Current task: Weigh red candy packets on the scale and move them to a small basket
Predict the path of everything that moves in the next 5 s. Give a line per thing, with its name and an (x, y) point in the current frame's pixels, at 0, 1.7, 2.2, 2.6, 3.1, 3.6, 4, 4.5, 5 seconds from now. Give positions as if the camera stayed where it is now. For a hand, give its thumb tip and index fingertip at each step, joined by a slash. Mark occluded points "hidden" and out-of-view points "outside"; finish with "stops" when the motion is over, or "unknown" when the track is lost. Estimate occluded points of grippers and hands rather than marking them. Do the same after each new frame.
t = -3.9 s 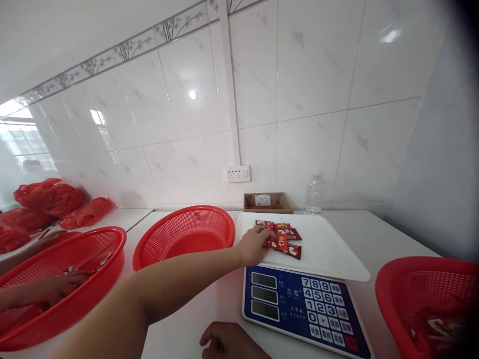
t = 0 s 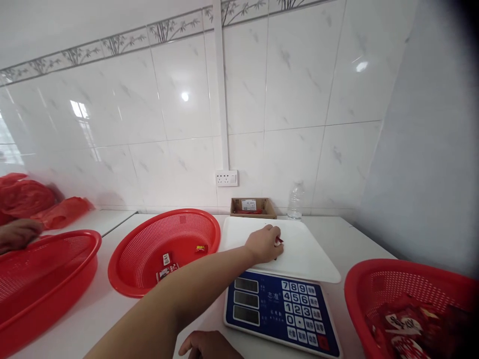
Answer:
pile of red candy packets: (278, 242) (172, 260) stops
pair of red candy packets: hidden hidden hidden (385, 322) (389, 326) (467, 297) (326, 246) (282, 250) (282, 250)

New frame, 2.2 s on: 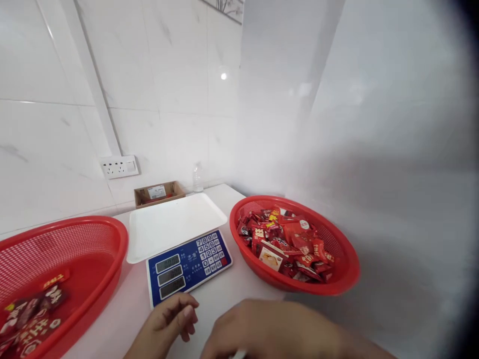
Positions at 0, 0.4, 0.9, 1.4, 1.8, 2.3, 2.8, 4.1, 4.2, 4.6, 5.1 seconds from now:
pair of red candy packets: hidden (245, 232) (246, 234) (263, 204) (216, 205) (175, 222) stops
bunch of red and white candy packets: hidden hidden hidden hidden hidden hidden hidden (241, 191) (221, 196) (194, 203) (167, 228)
left hand: (194, 305)/(198, 308) (188, 308)/(195, 313) (187, 308)/(195, 311) (188, 310)/(196, 310) (189, 313)/(194, 312) (187, 308)/(193, 306) (187, 306)/(196, 305) (190, 315)/(195, 311) (190, 317)/(195, 312) (190, 322)/(194, 314) (188, 325)/(196, 314)

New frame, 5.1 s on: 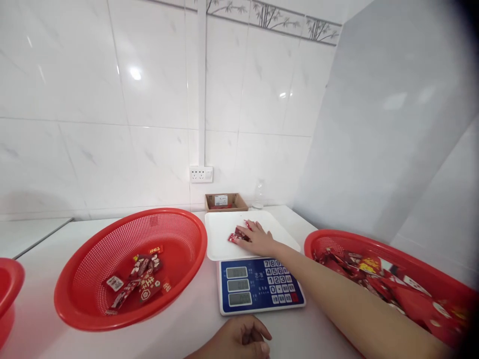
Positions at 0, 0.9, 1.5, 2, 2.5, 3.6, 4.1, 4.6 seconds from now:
dark red candy packet: hidden hidden hidden hidden (325, 267) (284, 225) (280, 219) (359, 252)
dark red candy packet: hidden hidden hidden hidden (330, 275) (294, 243) (262, 238) (262, 238)
right hand: (236, 240)/(237, 227) (339, 272)/(328, 250) (350, 275)/(336, 263) (357, 247)/(358, 242) (330, 281)/(317, 260) (277, 231)/(284, 234) (275, 223)/(277, 226) (349, 256)/(347, 250)

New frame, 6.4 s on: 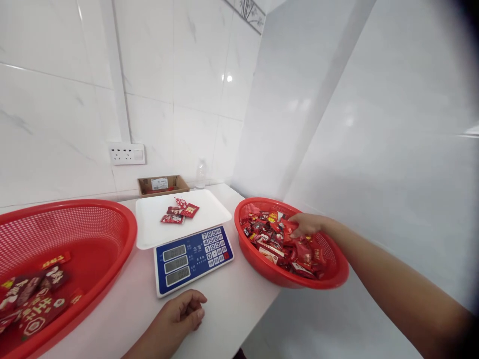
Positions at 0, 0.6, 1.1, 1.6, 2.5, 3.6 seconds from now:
larger orange-red candy packet: (290, 229) (200, 216) (197, 215) stops
left hand: (207, 309)/(207, 305) (206, 318)/(206, 308) (207, 318)/(206, 307) (206, 311)/(207, 307) (206, 309)/(207, 305) (204, 315)/(206, 306)
right hand: (293, 237)/(288, 230) (203, 219)/(199, 217) (200, 217)/(195, 212) (265, 240)/(265, 240) (286, 252)/(258, 239) unknown

